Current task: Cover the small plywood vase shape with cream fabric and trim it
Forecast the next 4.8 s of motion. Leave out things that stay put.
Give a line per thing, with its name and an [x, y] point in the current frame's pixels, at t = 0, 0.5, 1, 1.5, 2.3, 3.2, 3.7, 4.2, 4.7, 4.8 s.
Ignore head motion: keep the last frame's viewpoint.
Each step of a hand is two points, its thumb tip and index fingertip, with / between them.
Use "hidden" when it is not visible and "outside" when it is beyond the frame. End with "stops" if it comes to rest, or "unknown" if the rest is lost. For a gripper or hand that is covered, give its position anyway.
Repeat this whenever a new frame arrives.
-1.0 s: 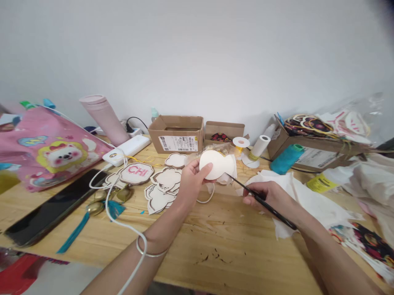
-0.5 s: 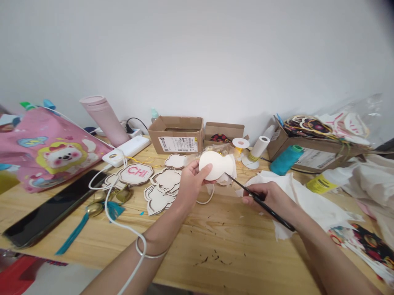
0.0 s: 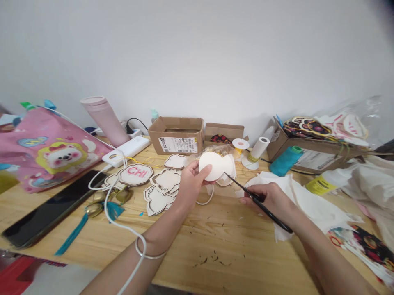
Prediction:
plywood vase shape covered in cream fabric: [215, 166] [214, 166] [215, 166] [215, 166] [215, 167] [233, 184] [227, 170] [212, 171] [207, 171] [207, 172]
large black scissors: [255, 197] [255, 197] [254, 197] [254, 198] [253, 197] [262, 184] [259, 186] [257, 194] [254, 202] [256, 201]
left hand: [213, 165]/[212, 161] [213, 165]/[211, 160] [213, 165]/[212, 160] [214, 166]/[212, 160] [213, 165]/[211, 160] [230, 187]/[233, 178] [232, 177]/[235, 169] [215, 169]/[217, 160] [210, 170]/[208, 154] [211, 170]/[209, 155]
right hand: [243, 200]/[251, 206] [243, 207]/[247, 200] [243, 197]/[248, 200] [243, 196]/[249, 202] [242, 199]/[249, 200] [248, 183]/[248, 179] [242, 185]/[247, 177] unknown

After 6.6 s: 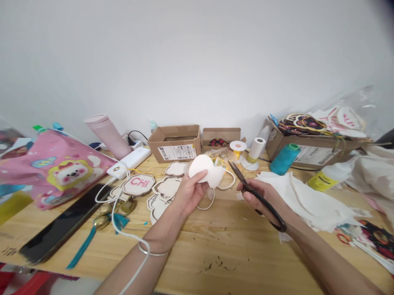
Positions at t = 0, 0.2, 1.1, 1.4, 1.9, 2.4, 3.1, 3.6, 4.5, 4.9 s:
plywood vase shape covered in cream fabric: [205, 170] [221, 178] [227, 194] [222, 191] [226, 193] [226, 192] [224, 194] [224, 190] [213, 201] [220, 200]
large black scissors: [252, 193] [253, 186] [251, 190] [251, 198] [246, 200] [246, 199] [246, 201] [246, 202] [258, 191] [254, 197]
left hand: [208, 171]/[206, 160] [222, 178]/[224, 168] [230, 188]/[224, 175] [224, 182]/[220, 175] [227, 184]/[224, 178] [227, 182]/[225, 178] [221, 177]/[219, 175] [220, 176]/[217, 174] [226, 189]/[230, 179] [226, 186]/[239, 185]
right hand: [239, 194]/[240, 189] [236, 188]/[242, 182] [248, 189]/[236, 186] [236, 197]/[236, 188] [235, 197]/[238, 183] [236, 197]/[238, 183] [236, 197]/[242, 192] [238, 198]/[246, 199] [240, 195]/[238, 182] [239, 197]/[239, 182]

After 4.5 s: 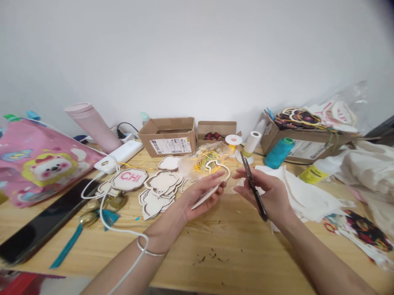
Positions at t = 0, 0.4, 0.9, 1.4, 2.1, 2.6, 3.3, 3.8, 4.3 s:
plywood vase shape covered in cream fabric: [207, 196] [214, 194] [221, 173] [202, 161] [201, 165] [206, 166] [205, 168] [204, 169] [207, 169]
large black scissors: [252, 185] [248, 190] [256, 179] [243, 188] [238, 192] [240, 191] stops
left hand: [221, 183]/[225, 173] [221, 180]/[233, 179] [234, 185]/[229, 170] [214, 170]/[213, 163] [214, 169]/[213, 165] [219, 172]/[218, 165] [218, 171]/[218, 167] [213, 169]/[211, 161] [214, 171]/[211, 160]
right hand: [235, 189]/[233, 176] [233, 191]/[234, 176] [237, 181]/[243, 167] [229, 189]/[226, 179] [225, 192]/[224, 183] [224, 191]/[222, 185] [223, 190]/[221, 188] [225, 191]/[223, 191] [234, 190]/[230, 194]

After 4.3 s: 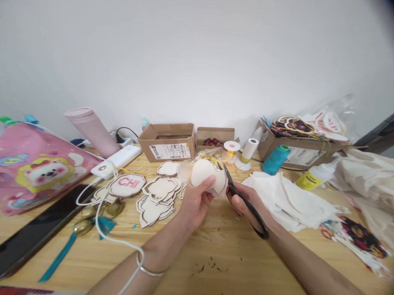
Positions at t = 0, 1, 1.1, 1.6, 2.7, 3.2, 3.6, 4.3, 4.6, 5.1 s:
plywood vase shape covered in cream fabric: [207, 175] [207, 176] [207, 176] [198, 172] [198, 171] [198, 172] [198, 172] stops
left hand: [214, 177]/[210, 166] [216, 177]/[212, 167] [215, 177]/[211, 167] [206, 172]/[201, 162] [206, 172]/[202, 162] [205, 172]/[201, 162] [205, 172]/[202, 164] [205, 173]/[202, 165] [208, 174]/[204, 166] [208, 174]/[204, 166]
right hand: [234, 197]/[229, 200] [232, 200]/[231, 202] [232, 199]/[231, 202] [227, 198]/[225, 206] [225, 202]/[231, 206] [233, 204]/[227, 204] [224, 201]/[230, 207] [231, 204]/[224, 200] [226, 203]/[226, 198] [227, 201]/[230, 197]

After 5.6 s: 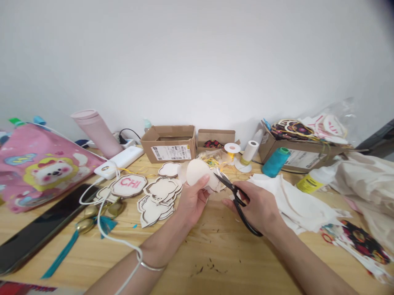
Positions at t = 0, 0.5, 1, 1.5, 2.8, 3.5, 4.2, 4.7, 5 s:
plywood vase shape covered in cream fabric: [201, 175] [201, 175] [207, 178] [209, 179] [207, 179] [207, 180] [203, 177] [222, 198] [224, 198]
large black scissors: [238, 200] [238, 201] [243, 201] [240, 200] [248, 200] [254, 203] [251, 195] [255, 192] [255, 193]
left hand: [208, 175]/[204, 166] [209, 176]/[205, 167] [214, 179]/[211, 169] [216, 180]/[215, 172] [216, 182]/[214, 174] [216, 186]/[214, 175] [212, 179]/[210, 171] [227, 197]/[224, 180] [226, 189]/[227, 183]
right hand: [230, 198]/[233, 190] [229, 199]/[231, 187] [226, 200]/[227, 199] [230, 195]/[234, 206] [233, 203]/[234, 206] [241, 206]/[245, 209] [246, 189]/[234, 193] [239, 187]/[237, 183] [236, 188]/[238, 183]

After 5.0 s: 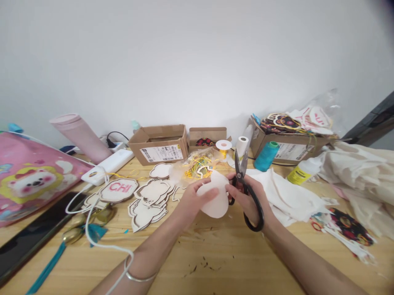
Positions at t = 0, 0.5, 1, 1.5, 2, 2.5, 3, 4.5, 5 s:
plywood vase shape covered in cream fabric: [214, 196] [212, 196] [211, 183] [191, 171] [199, 177] [198, 177] [200, 178] [215, 181] [220, 190]
large black scissors: [244, 188] [237, 189] [248, 186] [233, 194] [234, 193] [233, 193] [233, 192] [239, 184] [244, 183]
left hand: [215, 187]/[218, 181] [218, 195]/[214, 179] [220, 188]/[220, 178] [199, 176]/[198, 169] [209, 182]/[205, 171] [207, 181]/[203, 171] [210, 182]/[206, 172] [210, 192]/[221, 177] [216, 199]/[219, 174]
right hand: [226, 185]/[227, 180] [220, 190]/[224, 182] [232, 179]/[231, 174] [221, 192]/[223, 183] [223, 188]/[227, 181] [223, 188]/[226, 181] [222, 188]/[228, 186] [230, 179]/[228, 189] [229, 181]/[227, 178]

